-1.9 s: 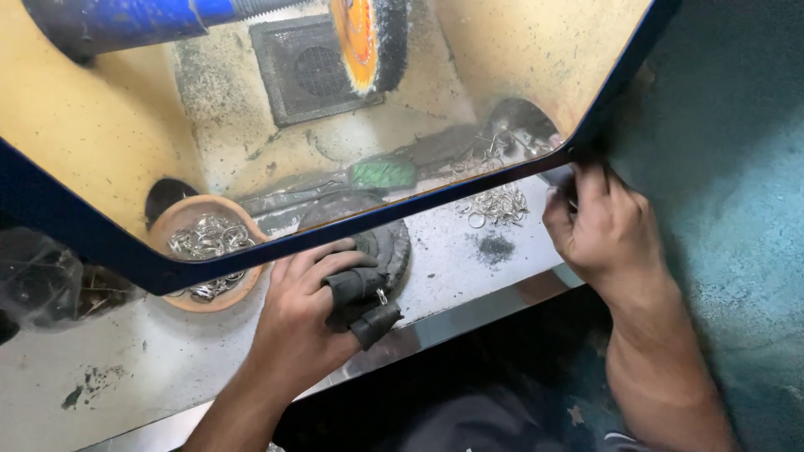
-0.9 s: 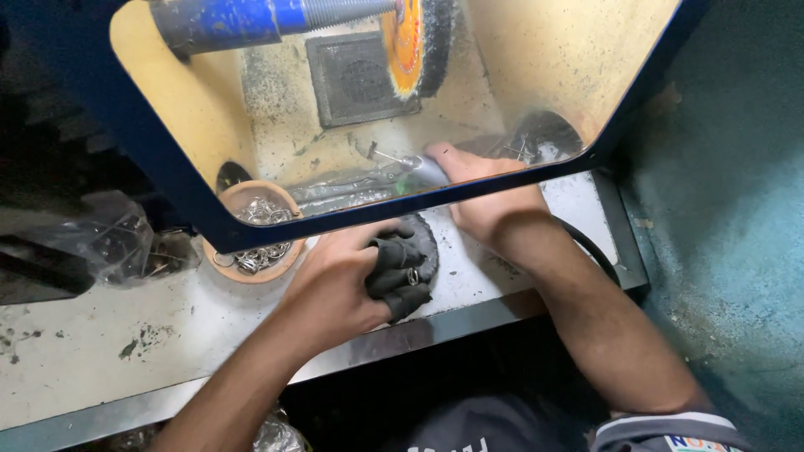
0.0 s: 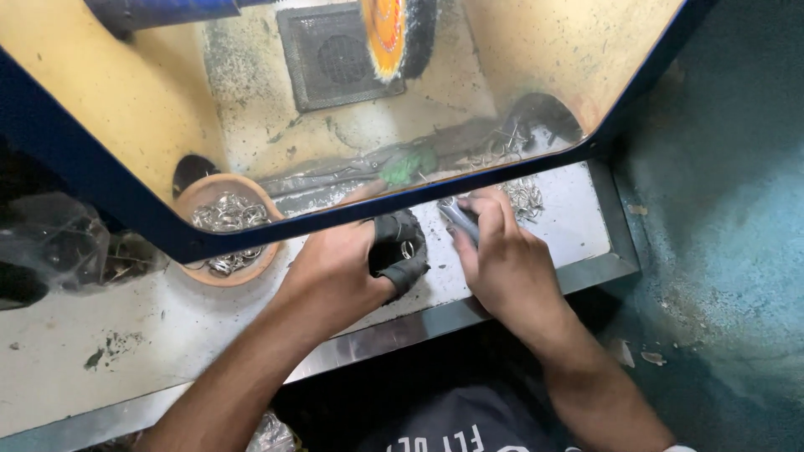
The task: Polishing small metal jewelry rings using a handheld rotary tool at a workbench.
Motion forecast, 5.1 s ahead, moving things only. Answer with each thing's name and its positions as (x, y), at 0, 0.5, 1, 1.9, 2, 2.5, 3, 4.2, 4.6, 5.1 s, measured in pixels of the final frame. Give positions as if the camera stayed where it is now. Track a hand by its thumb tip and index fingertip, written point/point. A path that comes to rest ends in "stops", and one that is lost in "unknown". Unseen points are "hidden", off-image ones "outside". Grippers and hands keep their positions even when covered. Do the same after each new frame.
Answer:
handheld rotary tool: (462, 221) (439, 238) (459, 243) (465, 281) stops
small silver ring: (407, 250) (397, 288) (392, 291) (401, 293) stops
left hand: (422, 274)/(409, 243) (406, 309)/(392, 270) (410, 300)/(400, 276) (410, 297)/(403, 281) (412, 298)/(404, 279) (414, 297)/(396, 289) (413, 296)/(401, 281) (411, 298)/(403, 280) (406, 299)/(400, 288) (399, 300)/(400, 291)
right hand: (459, 236)/(470, 212) (406, 288)/(431, 209) (438, 260)/(457, 220) (438, 294)/(450, 263) (440, 294)/(453, 263) stops

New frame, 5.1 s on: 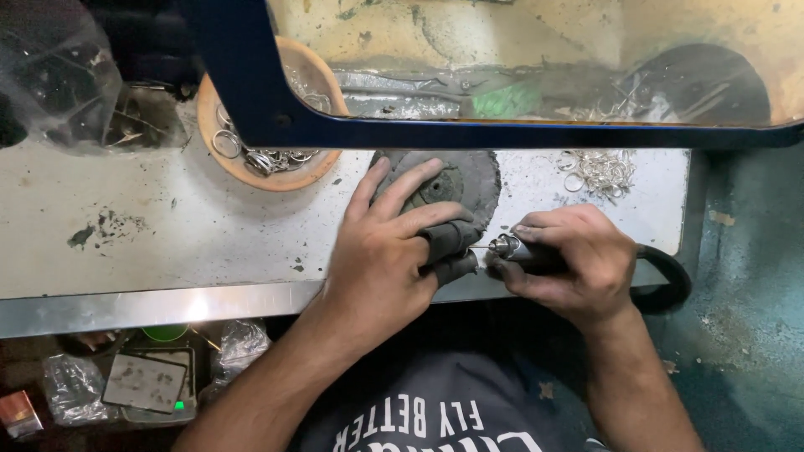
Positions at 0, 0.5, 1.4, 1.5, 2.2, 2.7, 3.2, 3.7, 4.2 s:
left hand: (460, 256)/(465, 247) (463, 257)/(468, 244) (477, 261)/(476, 238) stops

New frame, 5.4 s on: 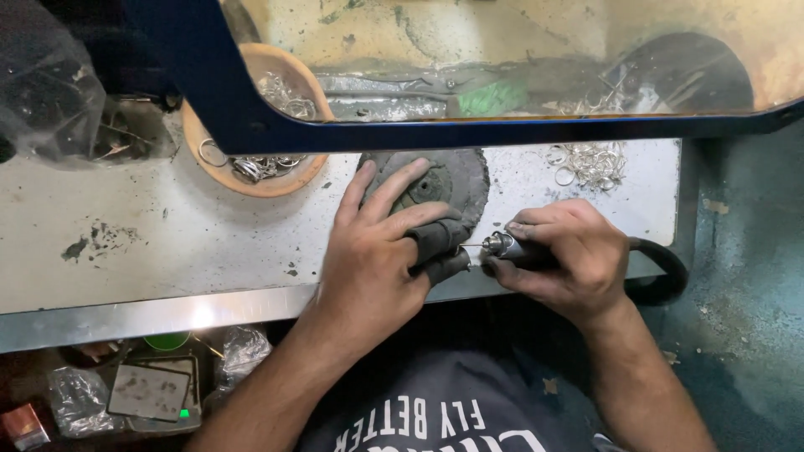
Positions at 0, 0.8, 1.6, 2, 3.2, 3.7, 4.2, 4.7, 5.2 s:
handheld rotary tool: (525, 250) (526, 246) (565, 247) (572, 239) (571, 242) (574, 241) (570, 238) (570, 238) (585, 231)
small silver ring: (457, 250) (458, 247) (455, 244) (458, 242) (345, 258) (414, 171) (407, 170) (392, 187) (459, 262)
left hand: (463, 255)/(464, 237) (466, 254)/(462, 237) (468, 258)/(435, 251) (468, 258)/(422, 260) (367, 279)/(369, 229) (408, 198)/(433, 163) (397, 193)/(427, 160) (377, 204)/(420, 174) (469, 282)/(433, 219)
right hand: (487, 258)/(522, 229) (487, 255)/(519, 225) (511, 255)/(561, 223) (530, 247)/(577, 220) (526, 250)/(573, 222) (529, 241)/(575, 218) (529, 240)/(575, 219) (532, 241)/(577, 217) (546, 233)/(590, 209)

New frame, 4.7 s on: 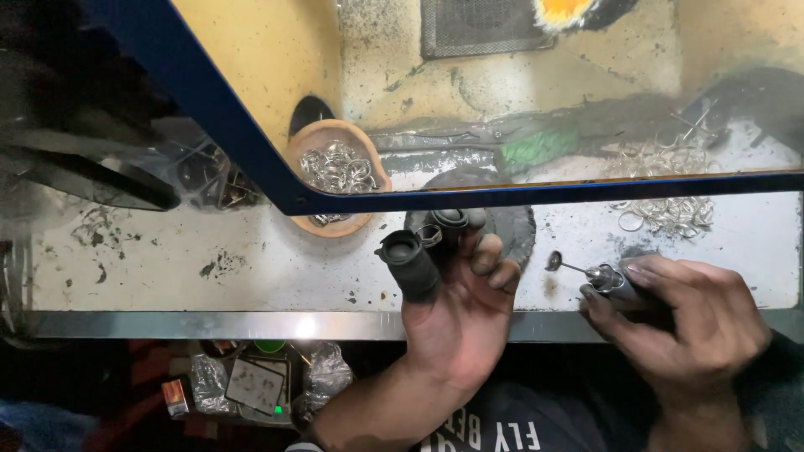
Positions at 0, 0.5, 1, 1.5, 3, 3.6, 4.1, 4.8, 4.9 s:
handheld rotary tool: (628, 290) (643, 284) (553, 257) (559, 244) (530, 238) (543, 225) (568, 240) (539, 266) (541, 268)
small silver ring: (428, 235) (483, 308) (482, 287) (499, 278) (478, 258) (482, 259) (499, 265) stops
left hand: (412, 250)/(457, 223) (494, 328)/(458, 266) (483, 307)/(451, 275) (491, 303)/(458, 280) (473, 305)/(453, 256) (465, 304)/(449, 272) (500, 291)/(471, 268) (474, 289)/(467, 262) (475, 287)/(470, 262)
right hand: (583, 290)/(637, 268) (596, 283)/(651, 261) (493, 279)/(543, 217) (514, 262)/(557, 208) (501, 253)/(503, 198) (507, 253)/(537, 202) (530, 257)/(547, 200) (507, 278)/(527, 224) (505, 277)/(531, 227)

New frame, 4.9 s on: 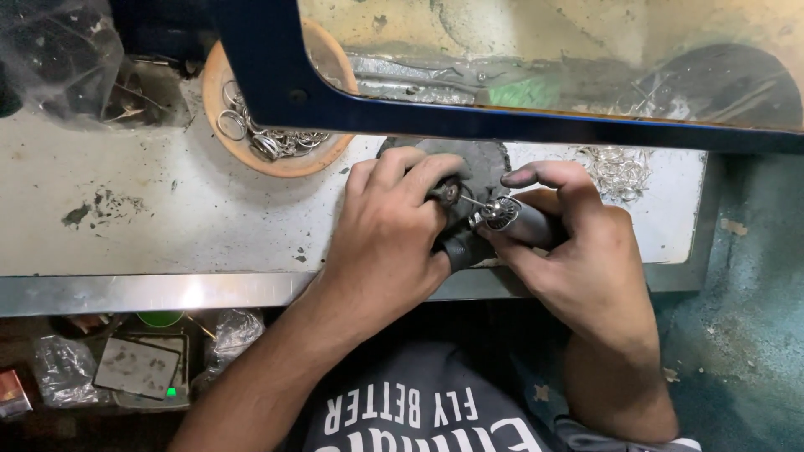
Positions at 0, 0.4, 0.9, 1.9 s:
handheld rotary tool: (526, 223) (565, 224) (558, 240) (545, 234)
left hand: (452, 244)/(449, 216) (484, 241)/(459, 226) (488, 237)/(479, 219) (484, 234)/(481, 218)
right hand: (486, 234)/(522, 180) (532, 230)/(575, 204) (521, 247)/(550, 213) (511, 236)/(533, 214)

